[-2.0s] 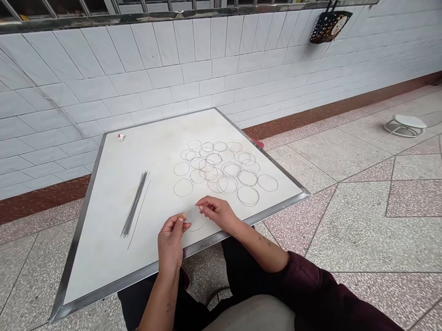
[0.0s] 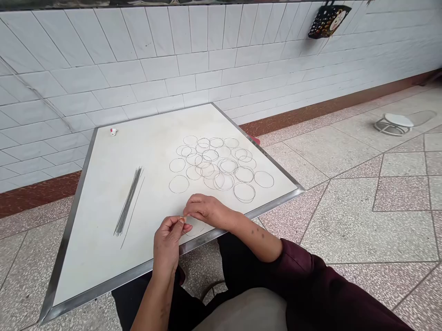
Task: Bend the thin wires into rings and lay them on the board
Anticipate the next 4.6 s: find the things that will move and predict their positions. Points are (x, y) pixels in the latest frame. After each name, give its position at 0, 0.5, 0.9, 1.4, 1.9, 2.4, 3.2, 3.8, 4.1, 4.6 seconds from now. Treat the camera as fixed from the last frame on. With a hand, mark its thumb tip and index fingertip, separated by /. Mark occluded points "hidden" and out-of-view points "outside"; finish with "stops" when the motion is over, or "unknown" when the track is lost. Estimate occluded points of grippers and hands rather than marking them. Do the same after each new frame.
thin wire ring: (193, 221) (195, 221) (196, 222) (195, 222) (194, 219) (194, 222) (195, 225) (194, 204) (192, 185) (192, 182)
small brown tool: (182, 220) (185, 221) (185, 222) (184, 222) (181, 218) (181, 218) (181, 222) (168, 220) (157, 227) (158, 228)
left hand: (184, 218)/(184, 221) (189, 218)/(188, 222) (189, 219)/(188, 224) (188, 219)/(188, 222) (185, 216)/(184, 212) (186, 217)/(183, 212) (189, 220)/(183, 216) (170, 219)/(169, 215) (160, 225)/(160, 222) (160, 227)/(160, 224)
right hand: (188, 215)/(184, 218) (191, 215)/(188, 220) (191, 216)/(186, 219) (189, 220)/(186, 219) (192, 214)/(191, 214) (193, 217)/(190, 219) (195, 221)/(192, 222) (195, 195)/(194, 195) (191, 176)/(192, 174) unknown

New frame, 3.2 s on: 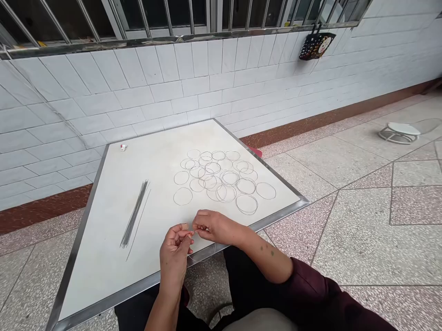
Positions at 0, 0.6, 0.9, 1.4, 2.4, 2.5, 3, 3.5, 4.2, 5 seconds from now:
thin wire ring: (198, 236) (198, 215) (196, 197) (196, 194) (196, 187) stops
thin wire length: (138, 225) (138, 225) (138, 225) (138, 225) (138, 225) (138, 225) (138, 225) (138, 225) (138, 225) (151, 225)
small brown tool: (185, 234) (173, 231) (162, 239) (163, 240) (163, 242) (163, 242) (163, 241) (170, 244) hidden hidden
left hand: (192, 231)/(187, 228) (175, 230)/(173, 226) (165, 236)/(165, 234) (165, 238)/(165, 236) (165, 240)/(167, 238) (166, 239)/(167, 238) (166, 239)/(168, 237) (170, 244)/(172, 240) (128, 254)/(126, 242) (137, 256)/(134, 243)
right hand: (199, 232)/(195, 234) (199, 206)/(198, 206) (195, 188)/(196, 186) unknown

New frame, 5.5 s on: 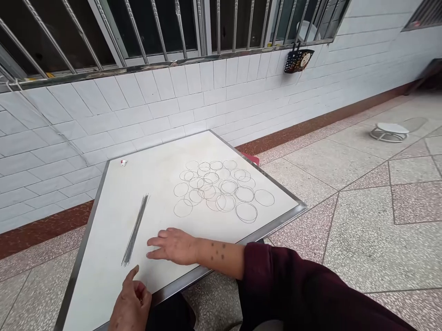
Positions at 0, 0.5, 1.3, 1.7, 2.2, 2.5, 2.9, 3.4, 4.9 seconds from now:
thin wire length: (153, 246) (162, 242) (189, 253) (187, 251) (185, 254) (185, 255) (182, 263) (191, 278) (190, 215)
small brown tool: hidden hidden (176, 251) (178, 252) (177, 251) (169, 254) (162, 259) (169, 264) (187, 209)
left hand: (146, 287)/(139, 267) (143, 274)/(139, 263) (172, 254)/(175, 248) (175, 259)/(179, 249) (172, 258)/(177, 249) (166, 258)/(169, 253) (159, 262)/(163, 257) (167, 268)/(171, 271) (186, 207)/(190, 211)
right hand: (162, 252)/(150, 257) (166, 240)/(163, 240) (188, 249)/(184, 249) (190, 249)/(188, 251) (192, 247)/(191, 252) (192, 248)/(193, 253) (196, 252)/(193, 257) (208, 242)/(196, 239) (199, 215)/(182, 205)

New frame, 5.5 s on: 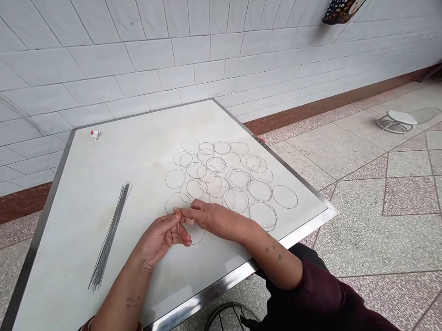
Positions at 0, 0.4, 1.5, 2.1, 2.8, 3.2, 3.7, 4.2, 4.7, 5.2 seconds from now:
thin wire length: (191, 228) (193, 232) (191, 232) (197, 230) (202, 232) (199, 226) (196, 228) (190, 222) (190, 216) (185, 214)
small brown tool: (185, 220) (184, 223) (187, 222) (191, 223) (192, 226) (191, 221) (189, 226) (182, 227) (178, 219) (168, 216)
left hand: (180, 213)/(188, 223) (181, 218)/(189, 227) (184, 217)/(190, 224) (187, 218)/(191, 222) (193, 223)/(194, 223) (190, 220)/(189, 222) (188, 222)/(191, 219) (182, 223)/(179, 229) (178, 218)/(175, 222) (169, 217)/(162, 218)
right hand: (197, 221)/(176, 215) (202, 221)/(175, 213) (192, 214)/(185, 219) (191, 214)/(189, 220) (192, 218)/(189, 223) (189, 214)/(191, 214) (187, 216)/(184, 220) (190, 206)/(191, 211) (191, 201)/(192, 205) (192, 201)/(193, 205)

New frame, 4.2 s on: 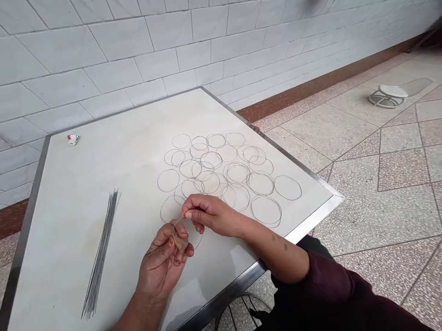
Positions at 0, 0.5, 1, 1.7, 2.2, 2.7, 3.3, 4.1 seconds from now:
thin wire length: (187, 234) (187, 226) (180, 225) (170, 216) (172, 213) (175, 215) (176, 209) (182, 212)
small brown tool: (178, 241) (173, 232) (161, 230) (154, 223) (159, 225) (160, 225) (162, 224) (173, 227)
left hand: (178, 238)/(175, 244) (173, 232)/(169, 236) (162, 233)/(154, 233) (153, 224)/(151, 219) (157, 224)/(156, 225) (158, 224)/(156, 226) (163, 224)/(159, 225) (170, 227)/(172, 230)
right hand: (186, 215)/(187, 220) (186, 208)/(187, 212) (187, 209)/(189, 212) (175, 230)/(175, 227) (174, 238)/(165, 228) (176, 230)/(179, 229) (177, 227)/(183, 182) (178, 247)/(183, 184)

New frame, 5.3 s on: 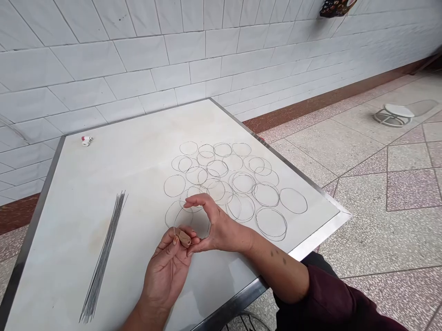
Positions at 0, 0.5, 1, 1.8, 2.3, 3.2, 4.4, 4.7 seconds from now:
small brown tool: (184, 238) (184, 239) (187, 239) (189, 236) (186, 229) (183, 226) (177, 230) (167, 226)
left hand: (181, 238)/(182, 241) (182, 239)/(183, 240) (184, 236)/(189, 241) (185, 234)/(188, 239) (182, 227)/(188, 229) (174, 226)/(183, 226) (176, 229)/(176, 235) (167, 225)/(165, 230)
right hand: (188, 260)/(186, 203) (188, 261)/(188, 199) (193, 251)/(188, 206) (192, 251)/(188, 204) (190, 247)/(188, 199) (190, 245)/(191, 196) (184, 252)/(187, 198) (185, 243)/(187, 223)

